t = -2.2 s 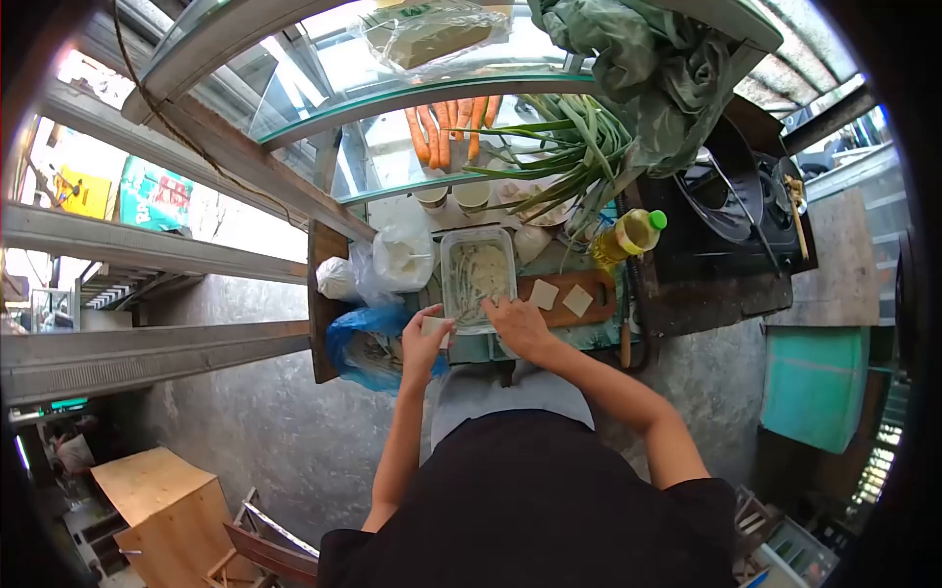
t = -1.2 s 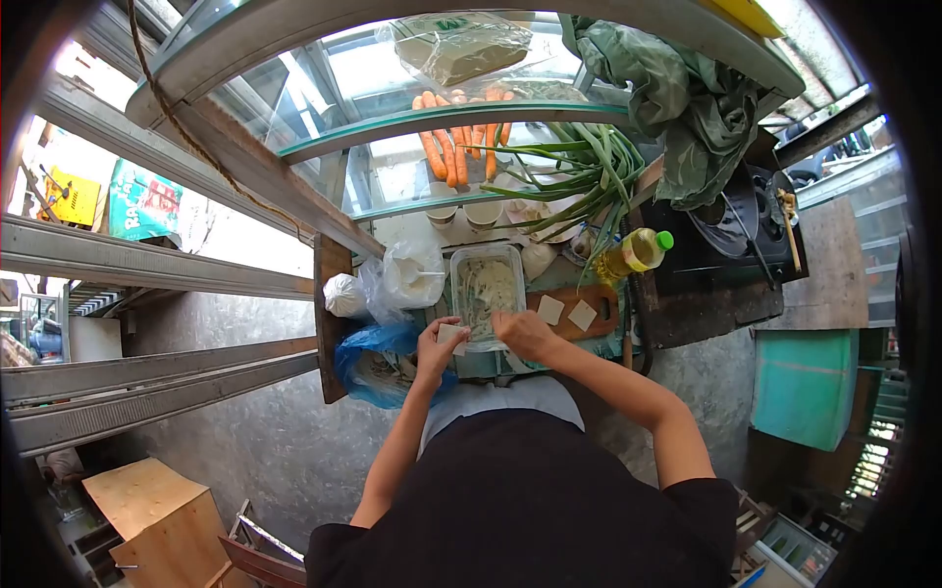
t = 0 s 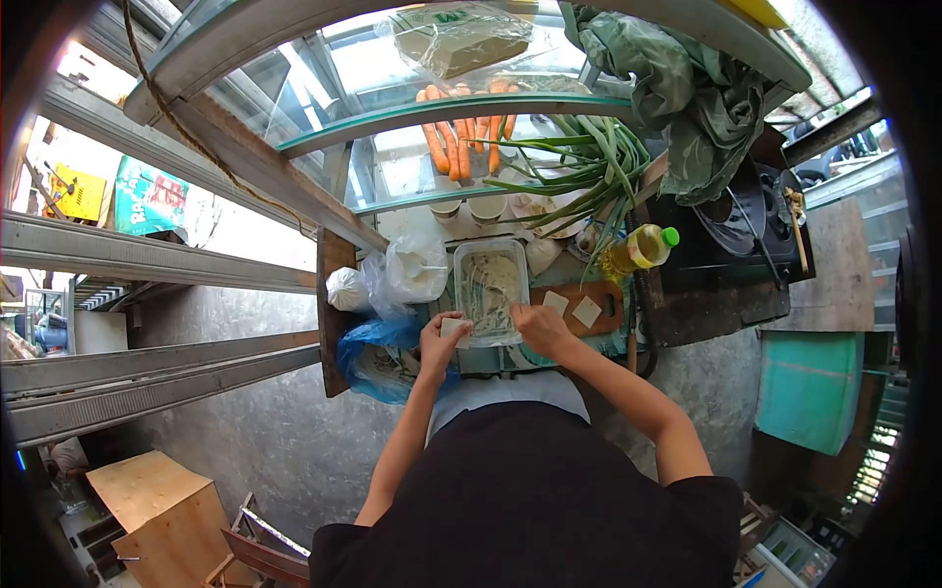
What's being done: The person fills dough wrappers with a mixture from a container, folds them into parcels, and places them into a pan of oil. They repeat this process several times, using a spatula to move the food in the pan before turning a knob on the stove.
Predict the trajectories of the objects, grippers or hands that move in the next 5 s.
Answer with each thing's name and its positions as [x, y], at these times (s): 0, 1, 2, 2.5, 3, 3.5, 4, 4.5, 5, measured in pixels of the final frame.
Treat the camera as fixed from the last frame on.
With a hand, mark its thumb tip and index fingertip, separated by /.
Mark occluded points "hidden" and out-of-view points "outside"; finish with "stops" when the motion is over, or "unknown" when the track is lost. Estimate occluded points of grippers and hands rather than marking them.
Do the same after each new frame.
small metal spoon: [500, 295] [498, 312] [509, 312] [528, 305] [529, 310] [514, 332] hidden hidden hidden
dough wrapper parcel: [453, 326] [454, 330] [451, 334] [490, 312] [497, 306] [463, 304] [528, 326] [528, 339] [532, 367]
left hand: [469, 324]/[463, 316] [469, 325]/[463, 316] [445, 323]/[451, 317] [473, 312]/[485, 306] [478, 310]/[493, 306] [434, 308]/[455, 297] [489, 322]/[518, 321] [504, 339]/[522, 332] [521, 375]/[535, 365]
right hand: [523, 326]/[518, 314] [531, 324]/[529, 322] [541, 304]/[540, 305] [564, 307]/[554, 308] [565, 325]/[552, 320] [535, 330]/[532, 327] [542, 304]/[533, 314] [541, 316]/[533, 316] [538, 360]/[527, 350]

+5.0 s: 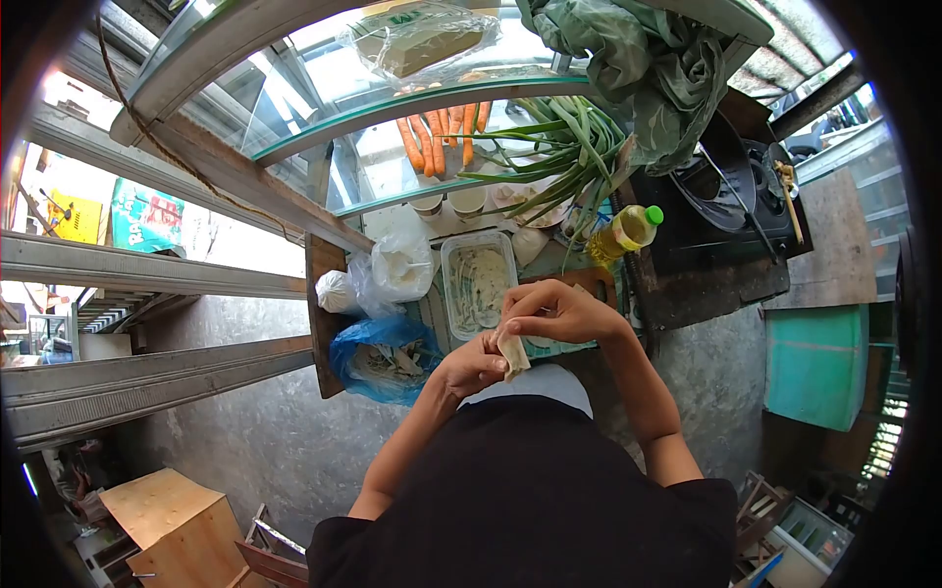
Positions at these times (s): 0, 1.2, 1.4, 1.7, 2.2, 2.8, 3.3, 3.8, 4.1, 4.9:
dough wrapper parcel: [512, 353] [512, 327] [508, 324] [506, 320] [504, 326] [507, 340] [507, 361] [707, 237] [742, 168] [703, 180]
left hand: [502, 361]/[517, 351] [503, 325]/[513, 320] [500, 323]/[513, 316] [498, 319]/[508, 311] [496, 328]/[508, 318] [498, 343]/[509, 332] [499, 367]/[515, 355] [544, 351]/[566, 334] [548, 327]/[559, 305] [583, 313]/[586, 296]
right hand: [515, 345]/[504, 335] [529, 340]/[515, 309] [528, 332]/[512, 303] [525, 322]/[508, 299] [525, 327]/[511, 310] [524, 348]/[512, 328] [524, 375]/[518, 353] [712, 248]/[720, 233] [746, 172]/[749, 168] [759, 136]/[764, 128]

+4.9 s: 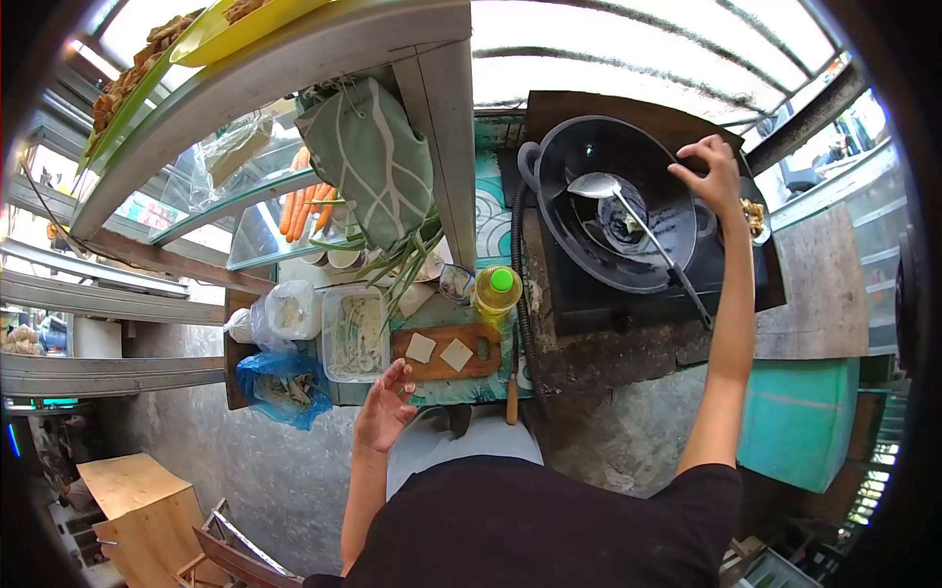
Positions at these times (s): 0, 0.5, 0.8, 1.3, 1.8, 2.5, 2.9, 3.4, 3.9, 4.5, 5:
dough wrapper parcel: hidden hidden hidden hidden [416, 310] [602, 223] [588, 221] hidden hidden hidden hidden
left hand: [376, 382]/[399, 363] [368, 352]/[376, 346] [324, 353]/[334, 348] [308, 345]/[315, 340] [316, 343]/[322, 340] [334, 357]/[339, 353] [333, 353]/[341, 348] [328, 344]/[335, 340] [302, 350]/[308, 346] [308, 343]/[315, 341] [336, 336]/[343, 332]
right hand: [678, 170]/[687, 158] [446, 371]/[450, 362] [410, 293]/[413, 288] [425, 266]/[436, 270] [415, 305]/[422, 309] [604, 217]/[608, 215] [614, 211]/[618, 208] [400, 316]/[405, 317] [416, 268]/[428, 269] [398, 289]/[407, 294] [640, 267]/[645, 269]

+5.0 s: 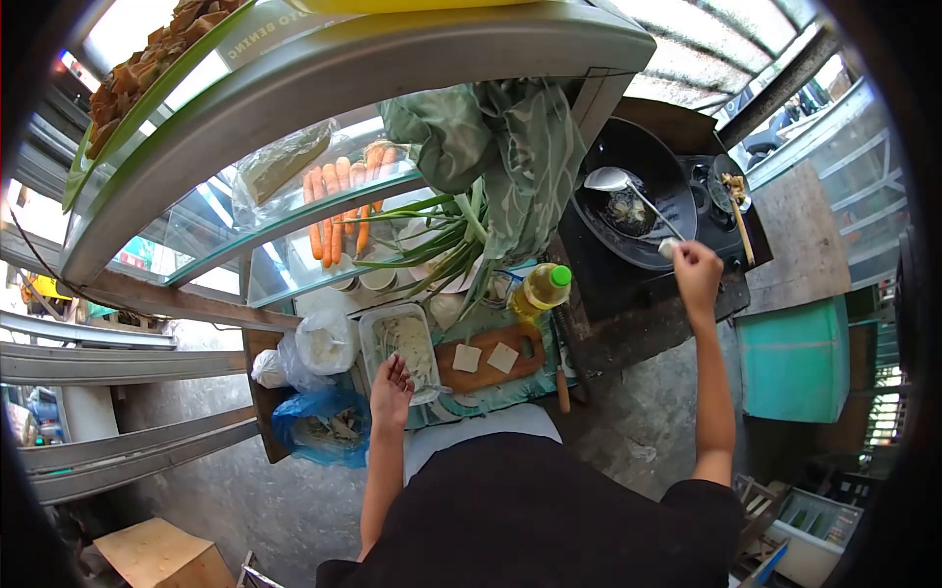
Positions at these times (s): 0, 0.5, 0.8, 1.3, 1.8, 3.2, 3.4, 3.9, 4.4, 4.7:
dough wrapper parcel: [668, 248] [635, 181] hidden hidden hidden hidden hidden hidden hidden hidden
dough wrapper parcel: hidden hidden hidden hidden hidden [481, 360] [487, 363] [497, 365] [512, 378] [514, 380]
left hand: [390, 360]/[396, 356] [392, 381]/[396, 375] [397, 378]/[400, 374] [394, 375]/[399, 369] [362, 393]/[368, 388] [465, 363]/[482, 354] [468, 368]/[484, 353] [488, 369]/[495, 335] [505, 383]/[508, 364] [506, 388]/[509, 376]
right hand: [679, 247]/[682, 248] [637, 177]/[639, 176] [669, 154]/[673, 158] [470, 325]/[470, 316] [458, 279]/[469, 285] [499, 381]/[502, 370] [506, 381]/[508, 370] [513, 388]/[513, 373] [525, 393]/[531, 384] [529, 395]/[531, 380]

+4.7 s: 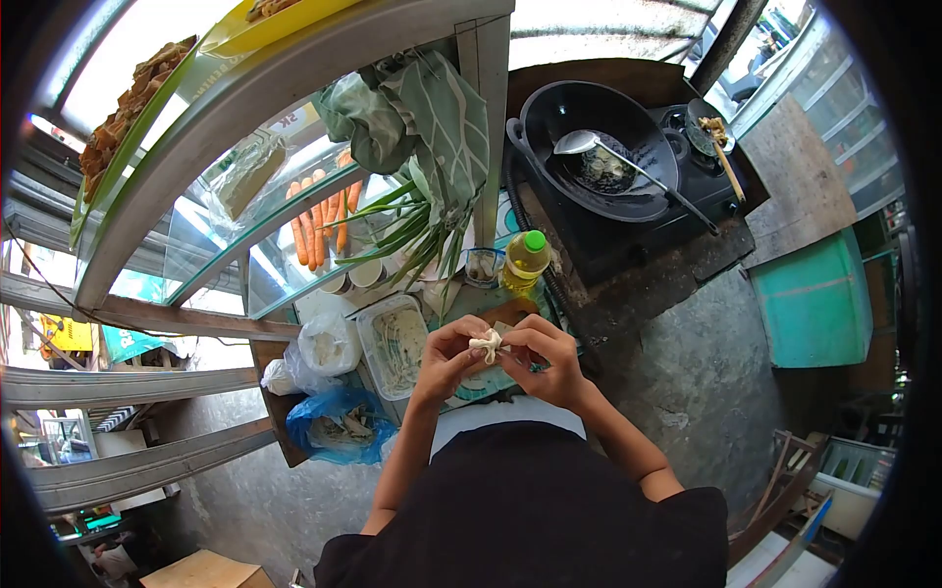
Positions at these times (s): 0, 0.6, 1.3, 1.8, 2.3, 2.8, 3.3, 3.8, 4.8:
dough wrapper parcel: [487, 344] [490, 328] [620, 127] [593, 132] hidden hidden hidden hidden hidden
left hand: [481, 353]/[482, 342] [485, 339]/[480, 308] [437, 326]/[442, 311] [434, 312]/[435, 303] [459, 341]/[468, 332] [402, 351]/[409, 345] [385, 359]/[393, 353] [365, 365]/[373, 360] [430, 336]/[442, 322]
right hand: [505, 358]/[502, 341] [506, 345]/[508, 330] [624, 127]/[628, 127] [594, 132]/[595, 132] [797, 78]/[788, 74] [537, 306]/[549, 298] [424, 275]/[432, 270] [417, 274]/[426, 272] [455, 341]/[457, 329]

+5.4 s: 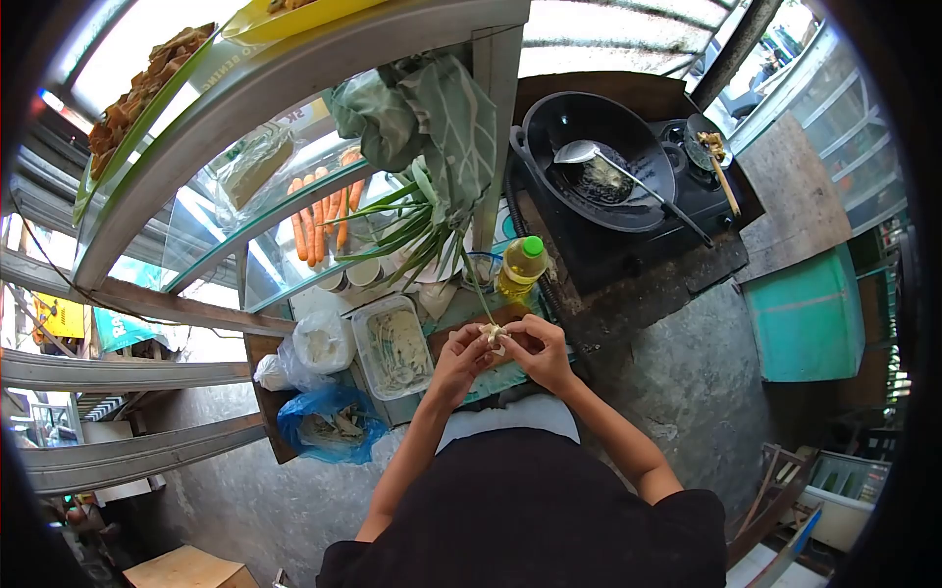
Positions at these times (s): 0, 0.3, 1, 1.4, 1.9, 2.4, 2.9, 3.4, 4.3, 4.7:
dough wrapper parcel: [493, 335] [534, 332] [584, 175] hidden hidden hidden hidden hidden hidden hidden
left hand: [485, 337]/[489, 332] [520, 337]/[524, 326] [467, 342]/[470, 334] [453, 341]/[456, 333] [410, 352]/[413, 346] [369, 382]/[373, 376] [368, 385]/[373, 379] [398, 357]/[405, 349] [473, 343]/[478, 328] [477, 339]/[470, 327]
right hand: [505, 339]/[505, 333] [546, 336]/[547, 330] [587, 168]/[593, 173] [619, 176]/[621, 190] [441, 285]/[438, 283] [446, 258]/[447, 260] [434, 254]/[439, 255] [433, 276]/[439, 275] [498, 349]/[496, 331] [501, 347]/[501, 336]

